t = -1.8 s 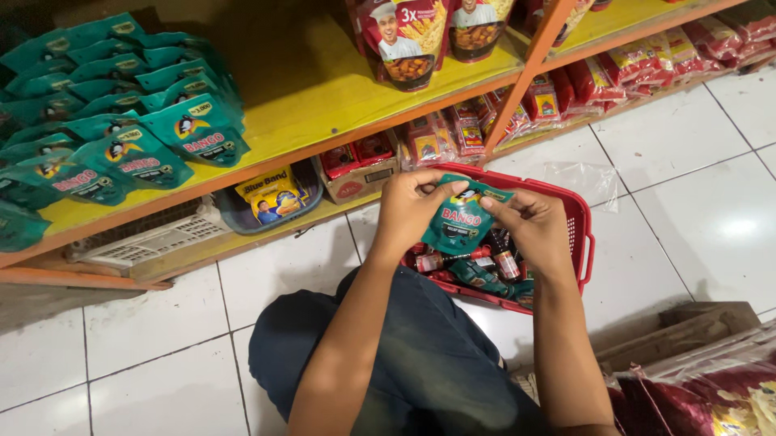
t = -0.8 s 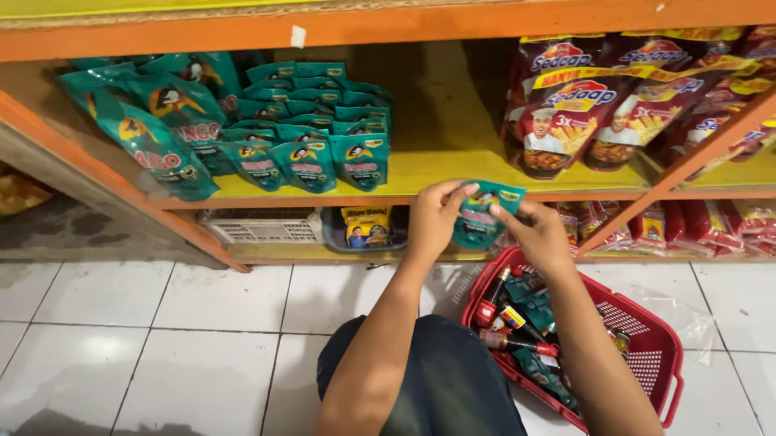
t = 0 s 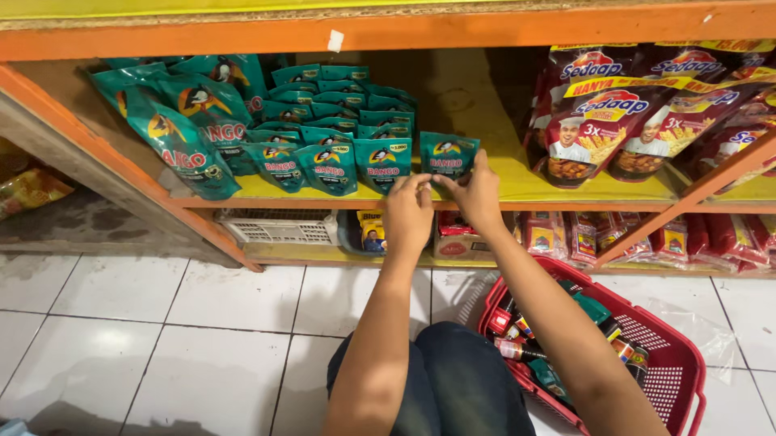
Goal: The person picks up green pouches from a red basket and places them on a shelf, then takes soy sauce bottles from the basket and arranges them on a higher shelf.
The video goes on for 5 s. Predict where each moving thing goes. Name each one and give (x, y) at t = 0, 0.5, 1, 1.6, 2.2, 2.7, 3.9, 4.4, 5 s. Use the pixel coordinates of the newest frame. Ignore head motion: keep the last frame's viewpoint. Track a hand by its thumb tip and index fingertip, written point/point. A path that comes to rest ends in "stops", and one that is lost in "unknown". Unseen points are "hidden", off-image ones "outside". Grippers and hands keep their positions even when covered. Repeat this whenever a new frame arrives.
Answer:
small green Bango pouch: (447, 160) (452, 129) stops
small green Bango pouch: (590, 308) (590, 308) (590, 308) (590, 305) (610, 302) (622, 311) (556, 249) (486, 207) (443, 156)
left hand: (426, 186)/(428, 179) (436, 191)/(434, 175) (575, 280)/(577, 263) (571, 302)/(567, 271) (600, 279)/(592, 280) (616, 285)/(611, 285) (554, 244)/(549, 231) (441, 176)/(446, 176) (429, 183)/(428, 172)
right hand: (436, 178)/(468, 165) (441, 170)/(466, 147) (617, 314)/(627, 301) (596, 317)/(591, 308) (621, 320)/(643, 302) (634, 309)/(612, 307) (566, 257)/(561, 257) (505, 208)/(501, 216) (438, 182)/(466, 169)

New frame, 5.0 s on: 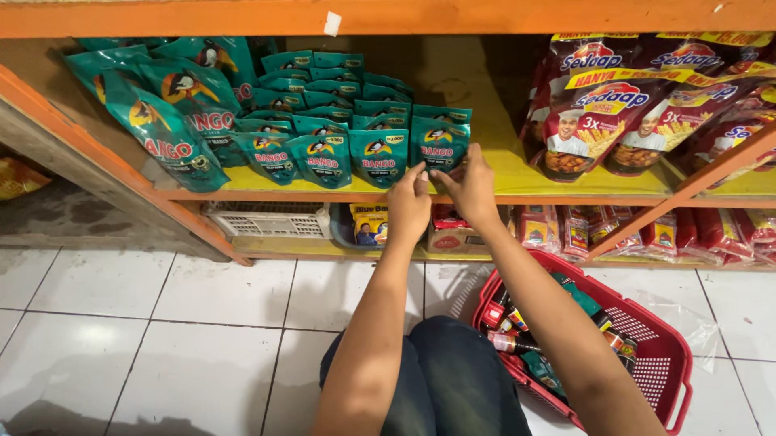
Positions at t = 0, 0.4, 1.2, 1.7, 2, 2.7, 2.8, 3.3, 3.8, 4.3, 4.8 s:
small green Bango pouch: (439, 145) (438, 136) (443, 125) stops
small green Bango pouch: (581, 298) (581, 298) (581, 298) (582, 302) (617, 307) (640, 308) (635, 309) (598, 279) (529, 235) (441, 162) (438, 146)
left hand: (425, 172)/(423, 162) (433, 173)/(424, 155) (565, 272)/(565, 255) (551, 304)/(557, 281) (569, 328)/(583, 284) (596, 281)/(590, 287) (603, 281)/(602, 278) (580, 268)/(576, 258) (515, 213)/(505, 225) (420, 170)/(406, 156) (418, 174)/(403, 156)
right hand: (434, 171)/(461, 159) (434, 163)/(459, 146) (579, 291)/(589, 279) (564, 306)/(579, 309) (588, 308)/(581, 310) (642, 295)/(626, 302) (635, 291)/(623, 300) (589, 275)/(585, 272) (546, 235)/(539, 240) (453, 162)/(453, 162) (428, 166)/(457, 154)

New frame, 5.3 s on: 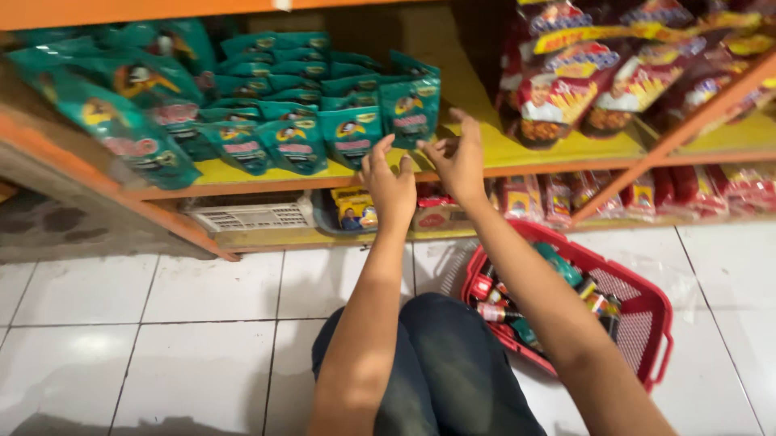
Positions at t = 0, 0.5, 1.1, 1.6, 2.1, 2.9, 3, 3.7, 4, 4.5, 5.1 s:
small green Bango pouch: (557, 263) (557, 263) (579, 269) (595, 254) (589, 265) (524, 233) (506, 213) (438, 168) (407, 127) (410, 134) (419, 130)
left hand: (407, 156)/(392, 136) (560, 257)/(560, 240) (543, 282)/(552, 239) (589, 257)/(582, 252) (592, 254)/(586, 249) (517, 204)/(515, 203) (497, 195)/(490, 189) (367, 140)/(372, 134) (368, 153)/(363, 143) (377, 157)/(365, 144) (416, 144)/(416, 102)
right hand: (422, 145)/(452, 112) (610, 271)/(614, 267) (576, 271)/(574, 278) (619, 269)/(644, 252) (597, 274)/(592, 268) (550, 214)/(540, 226) (530, 205)/(524, 221) (463, 162)/(460, 168) (415, 141)/(427, 136) (413, 159)/(430, 141) (442, 90)/(449, 75)

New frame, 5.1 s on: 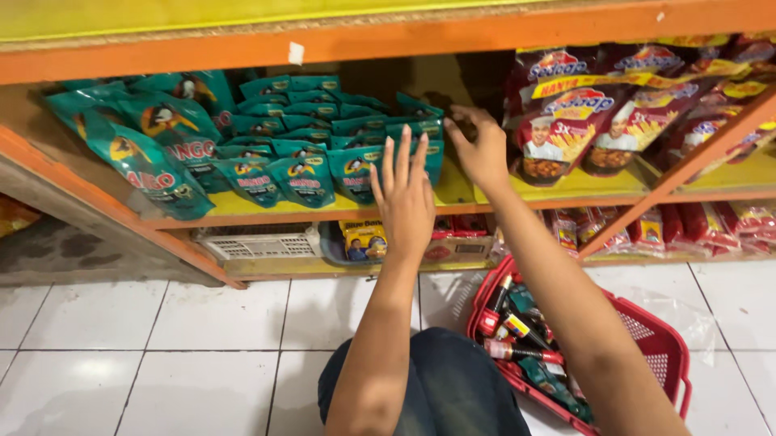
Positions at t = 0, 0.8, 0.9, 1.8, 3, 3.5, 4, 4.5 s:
small green Bango pouch: (420, 107) (413, 104) (414, 107) hidden hidden hidden (402, 112) (402, 112)
small green Bango pouch: (546, 380) (546, 380) (546, 380) (546, 380) (554, 383) (594, 369) (614, 367) (607, 345)
left hand: (423, 175)/(423, 138) (425, 177)/(420, 130) (428, 179)/(421, 132) (571, 329)/(567, 313) (574, 341)/(576, 321) (587, 353)/(579, 359) (605, 358)/(607, 352) (609, 321)/(606, 323)
right hand: (448, 126)/(455, 112) (440, 109)/(433, 100) (446, 112)/(440, 99) (604, 349)/(611, 332) (538, 388)/(536, 373) (610, 354)/(609, 357) (643, 354)/(626, 357) (626, 342)/(621, 338)

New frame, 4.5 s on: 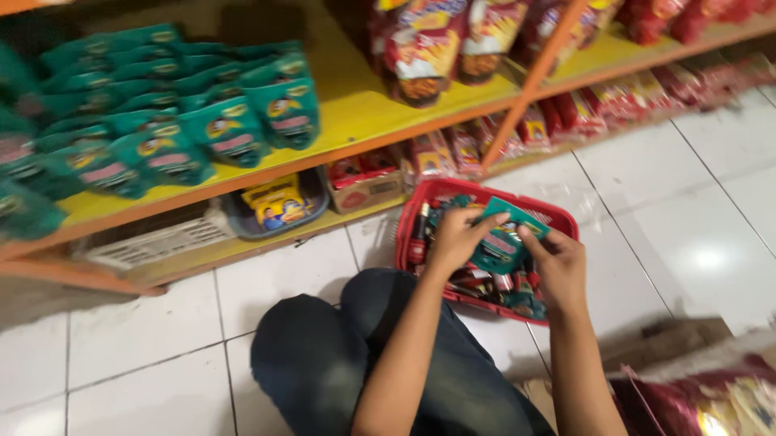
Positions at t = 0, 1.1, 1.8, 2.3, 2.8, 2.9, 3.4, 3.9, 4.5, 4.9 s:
small green Bango pouch: (504, 236) (389, 170) (329, 100) (327, 77) stops
small green Bango pouch: (447, 209) (447, 209) (447, 209) (447, 209) (447, 209) (447, 209) (447, 209) (449, 230) (476, 228) (494, 201)
left hand: (504, 215)/(505, 219) (397, 161)/(395, 153) (326, 135)/(318, 122) (332, 135)/(322, 125) (390, 159)/(387, 145) (424, 181)/(425, 168) (437, 222)/(437, 205) (441, 199)/(442, 179) (473, 223)/(465, 219) (471, 195)/(473, 199)
right hand: (522, 230)/(519, 228) (416, 162)/(421, 171) (334, 120)/(358, 93) (330, 107)/(353, 74) (400, 174)/(413, 148) (438, 203)/(440, 188) (470, 247)/(476, 225) (459, 228)/(459, 225) (510, 219)/(521, 196) (500, 223)/(492, 218)

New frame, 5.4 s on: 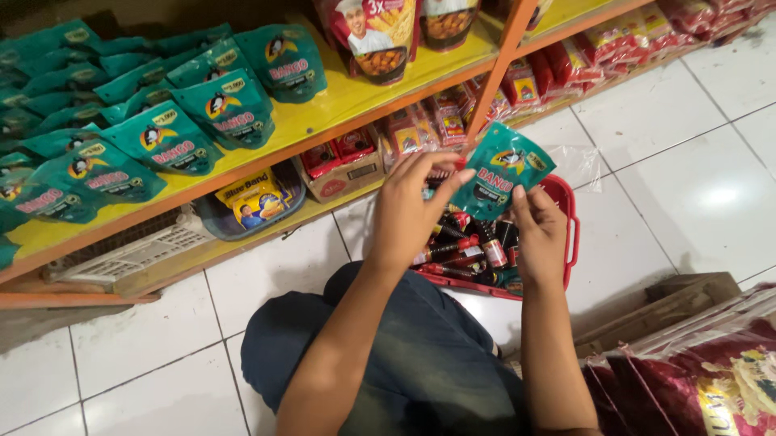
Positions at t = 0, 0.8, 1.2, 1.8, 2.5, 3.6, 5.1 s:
small green Bango pouch: (500, 171) (469, 188) (465, 191) (452, 195) (428, 194) (308, 94) (286, 62)
left hand: (471, 182)/(460, 170) (404, 415)/(408, 380) (402, 388)/(409, 349) (376, 205)/(364, 150) (434, 187)/(426, 178) (310, 136)/(291, 114) (413, 169)/(402, 141)
right hand: (517, 190)/(505, 192) (491, 201)/(478, 200) (488, 204)/(476, 206) (479, 203)/(469, 199) (464, 168)/(455, 170) (331, 77)/(335, 79) (426, 177)/(432, 150)

